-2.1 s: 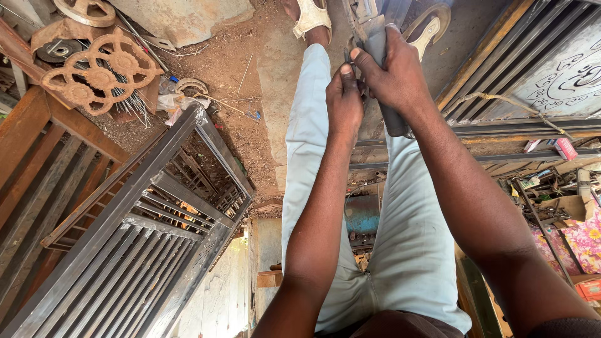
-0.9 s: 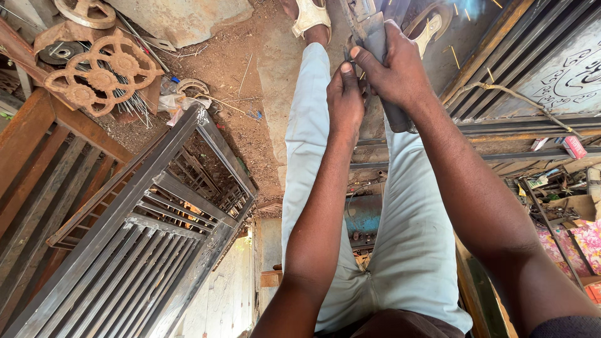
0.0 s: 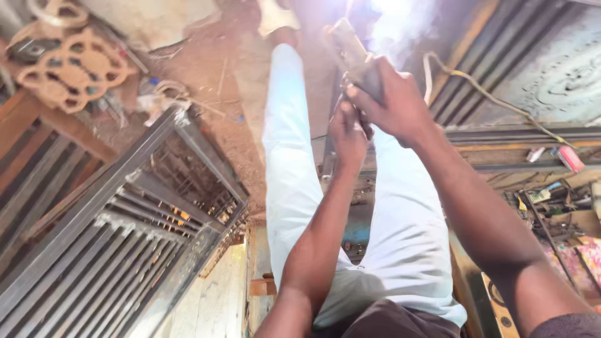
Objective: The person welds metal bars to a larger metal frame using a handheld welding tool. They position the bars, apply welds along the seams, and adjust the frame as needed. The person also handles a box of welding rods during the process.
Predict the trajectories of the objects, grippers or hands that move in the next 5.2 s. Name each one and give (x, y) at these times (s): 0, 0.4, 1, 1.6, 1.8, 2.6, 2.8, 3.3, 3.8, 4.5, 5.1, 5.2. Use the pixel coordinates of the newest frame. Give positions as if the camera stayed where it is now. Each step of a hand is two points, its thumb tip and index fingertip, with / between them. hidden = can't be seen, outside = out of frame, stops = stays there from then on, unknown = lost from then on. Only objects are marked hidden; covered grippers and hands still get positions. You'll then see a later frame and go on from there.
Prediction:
welding electrode holder: (359, 68) (383, 55) (373, 55) (374, 53) (373, 52) (378, 54) (377, 54) (377, 52) (377, 50) (374, 48) stops
left hand: (345, 103)/(363, 109) (366, 86)/(383, 99) (362, 85)/(381, 94) (361, 84)/(379, 93) (361, 83)/(379, 94) (366, 85)/(385, 93) (367, 84)/(385, 92) (367, 83)/(385, 91) (366, 81)/(384, 91) (364, 79)/(383, 89) stops
right hand: (351, 91)/(371, 74) (377, 75)/(396, 56) (368, 76)/(387, 60) (369, 74)/(386, 51) (369, 74)/(386, 53) (374, 77)/(393, 53) (374, 75)/(390, 51) (373, 75)/(389, 55) (373, 73)/(389, 51) (370, 72)/(386, 49) stops

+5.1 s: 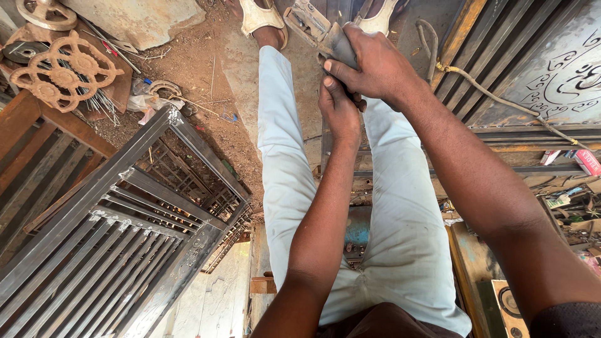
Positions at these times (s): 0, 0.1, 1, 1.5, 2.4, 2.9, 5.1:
left hand: (325, 73)/(348, 80) (326, 74)/(348, 82) (324, 72)/(346, 79) (323, 71)/(345, 78) (336, 75)/(358, 84) (334, 74)/(355, 83) (356, 38)/(351, 22)
right hand: (328, 65)/(346, 41) (327, 65)/(346, 41) (326, 63)/(345, 40) (326, 63)/(345, 36) (341, 64)/(361, 46) (339, 64)/(358, 42) outside

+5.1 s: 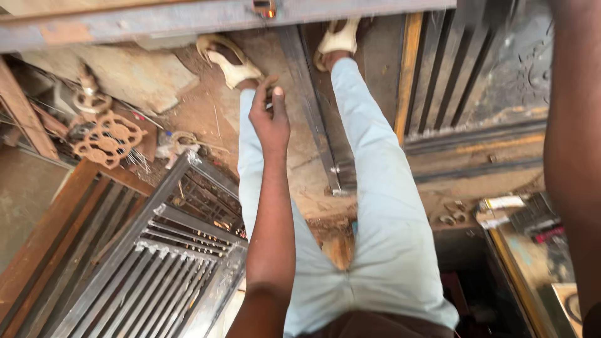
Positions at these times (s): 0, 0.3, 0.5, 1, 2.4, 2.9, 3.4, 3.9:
welding electrode holder: hidden hidden (427, 2) outside hidden outside outside outside
left hand: (278, 84)/(274, 73) (255, 46)/(252, 40) (277, 19)/(244, 15) (280, 12)/(251, 10) (280, 29)/(255, 8) stops

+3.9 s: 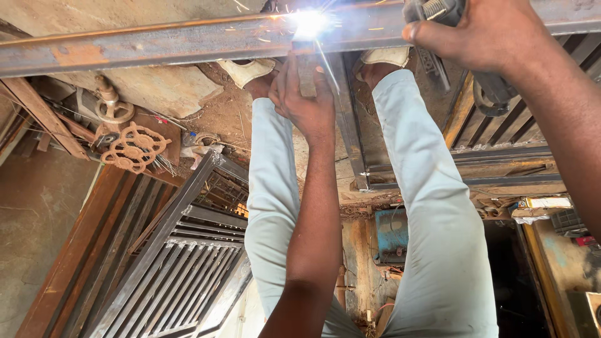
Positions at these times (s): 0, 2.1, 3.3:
welding electrode holder: (457, 39) hidden (355, 166)
left hand: (320, 74)/(293, 52) (317, 80)/(292, 52) (177, 127)/(155, 111)

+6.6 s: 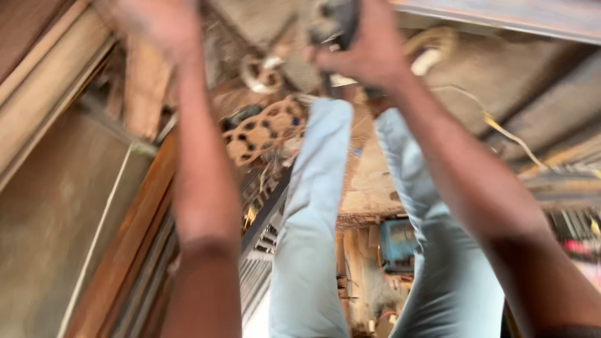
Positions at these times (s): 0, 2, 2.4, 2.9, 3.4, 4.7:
welding electrode holder: (336, 28) (332, 23) (335, 31) (336, 30) (339, 34) (346, 36)
right hand: (319, 54)/(344, 1) (304, 35)/(315, 23) (308, 31)/(318, 21) (306, 26)/(310, 22) (298, 18)/(319, 8) (295, 23)/(316, 33)

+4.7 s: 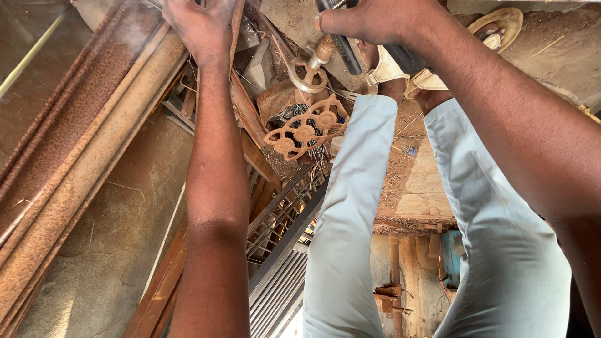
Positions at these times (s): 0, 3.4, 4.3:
welding electrode holder: (376, 33) (310, 68) (303, 69)
left hand: outside (305, 108)/(305, 83) (320, 96)/(324, 90)
right hand: (324, 26)/(347, 32) (310, 86)/(308, 46) (304, 86)/(298, 49)

